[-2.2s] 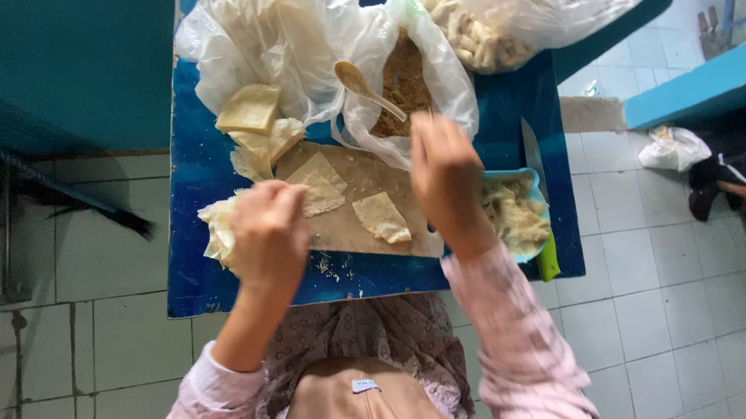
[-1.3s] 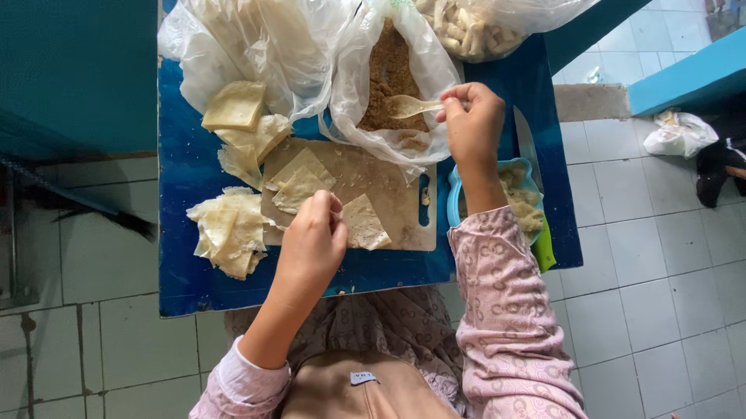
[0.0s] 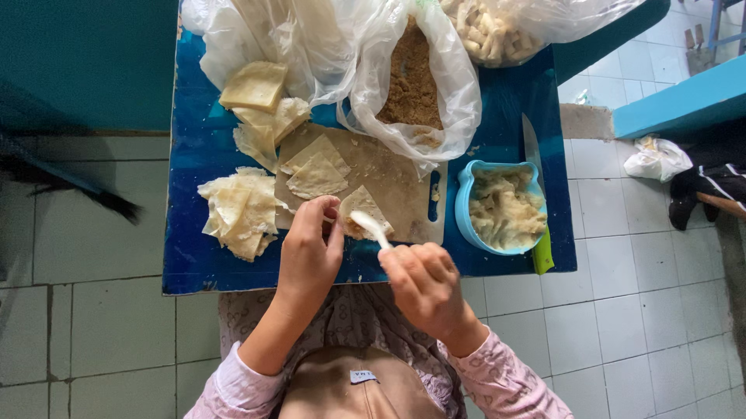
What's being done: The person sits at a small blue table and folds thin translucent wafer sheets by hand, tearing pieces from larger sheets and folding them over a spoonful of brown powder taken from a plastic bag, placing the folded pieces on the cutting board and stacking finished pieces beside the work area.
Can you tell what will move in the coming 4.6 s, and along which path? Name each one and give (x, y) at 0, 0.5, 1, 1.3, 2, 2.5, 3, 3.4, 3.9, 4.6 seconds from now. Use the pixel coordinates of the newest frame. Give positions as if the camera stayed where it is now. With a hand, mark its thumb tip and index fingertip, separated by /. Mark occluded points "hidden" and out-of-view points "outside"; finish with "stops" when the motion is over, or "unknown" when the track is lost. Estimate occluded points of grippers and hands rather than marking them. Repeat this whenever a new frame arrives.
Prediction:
small plastic spoon: (374, 229) (404, 80) stops
thin translucent wafer piece: (362, 215) (367, 210) (363, 206) (361, 208) (362, 203) (361, 201) (362, 195) (362, 197) (361, 208) (363, 201)
left hand: (341, 220)/(335, 201) (349, 224)/(346, 210) (351, 224)/(348, 217) (350, 227)/(353, 211) (344, 228)/(348, 218) (354, 228)/(346, 220) (350, 228)/(348, 217) (355, 219)/(345, 215) (355, 227)/(346, 224) (343, 229)/(348, 216)
right hand: (391, 261)/(384, 251) (398, 185)/(407, 190) (380, 213)/(378, 203) (373, 226)/(370, 215) (362, 248)/(363, 227) (365, 224)/(371, 220) (362, 222)/(365, 217) (363, 228)/(361, 215) (365, 226)/(366, 220) (364, 226)/(363, 212)

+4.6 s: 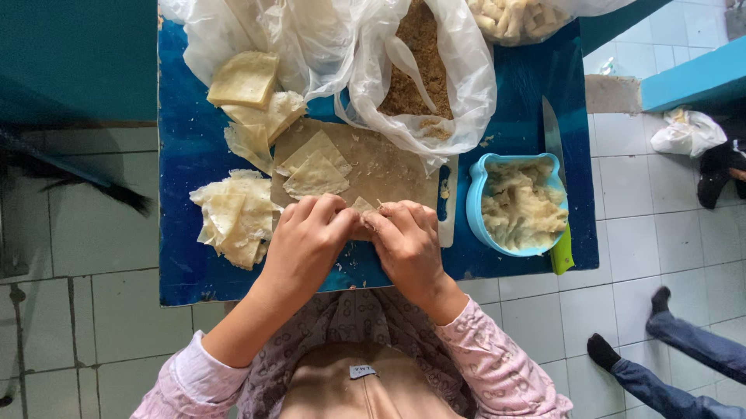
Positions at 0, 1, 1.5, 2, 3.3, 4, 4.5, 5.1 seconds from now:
small plastic spoon: (409, 69) (409, 69) (409, 69) (409, 69) (409, 69) (445, 63) (433, 102) (390, 220)
thin translucent wafer piece: (362, 214) (370, 210) (376, 179) hidden hidden hidden hidden hidden
thin translucent wafer piece: (316, 171) (316, 171) (316, 171) (319, 174) (376, 207) (381, 214) (381, 214) (364, 222)
left hand: (347, 232)/(352, 218) (345, 227)/(360, 186) (281, 178)/(268, 138) (296, 162)/(288, 158) (294, 159)/(291, 152) (367, 214)/(358, 207) (345, 214)/(336, 184) (339, 220)/(329, 188)
right hand: (369, 228)/(368, 214) (380, 226)/(377, 195) (386, 186)/(387, 171) unknown

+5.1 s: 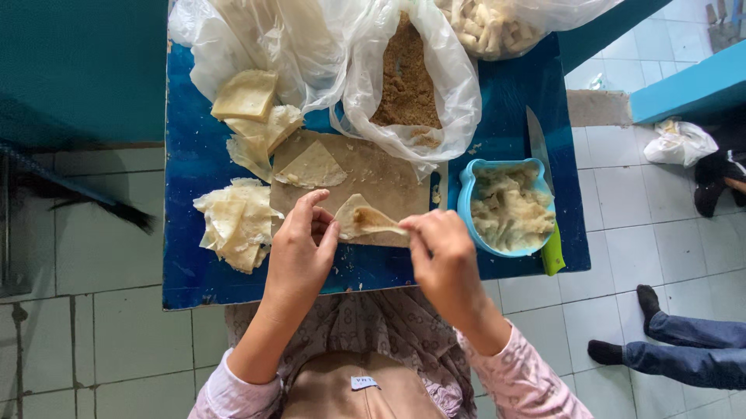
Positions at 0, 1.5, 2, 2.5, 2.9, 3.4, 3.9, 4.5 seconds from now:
small plastic spoon: (385, 222) (410, 95) stops
thin translucent wafer piece: (357, 219) (358, 206) (359, 206) (361, 199) (361, 202) (360, 205) (358, 212) (358, 212)
left hand: (336, 225)/(326, 194) (348, 231)/(343, 209) (341, 245)/(351, 224) (347, 224)/(343, 214) (343, 233)/(341, 221) (347, 233)/(343, 222) (334, 247)/(340, 211) (340, 235)/(344, 218)
right hand: (412, 232)/(405, 222) (364, 227)/(365, 217) (365, 235)/(365, 224) (359, 225)/(363, 220) (359, 230)/(363, 224) (358, 231)/(363, 222) (367, 243)/(364, 216) (364, 236)/(362, 210)

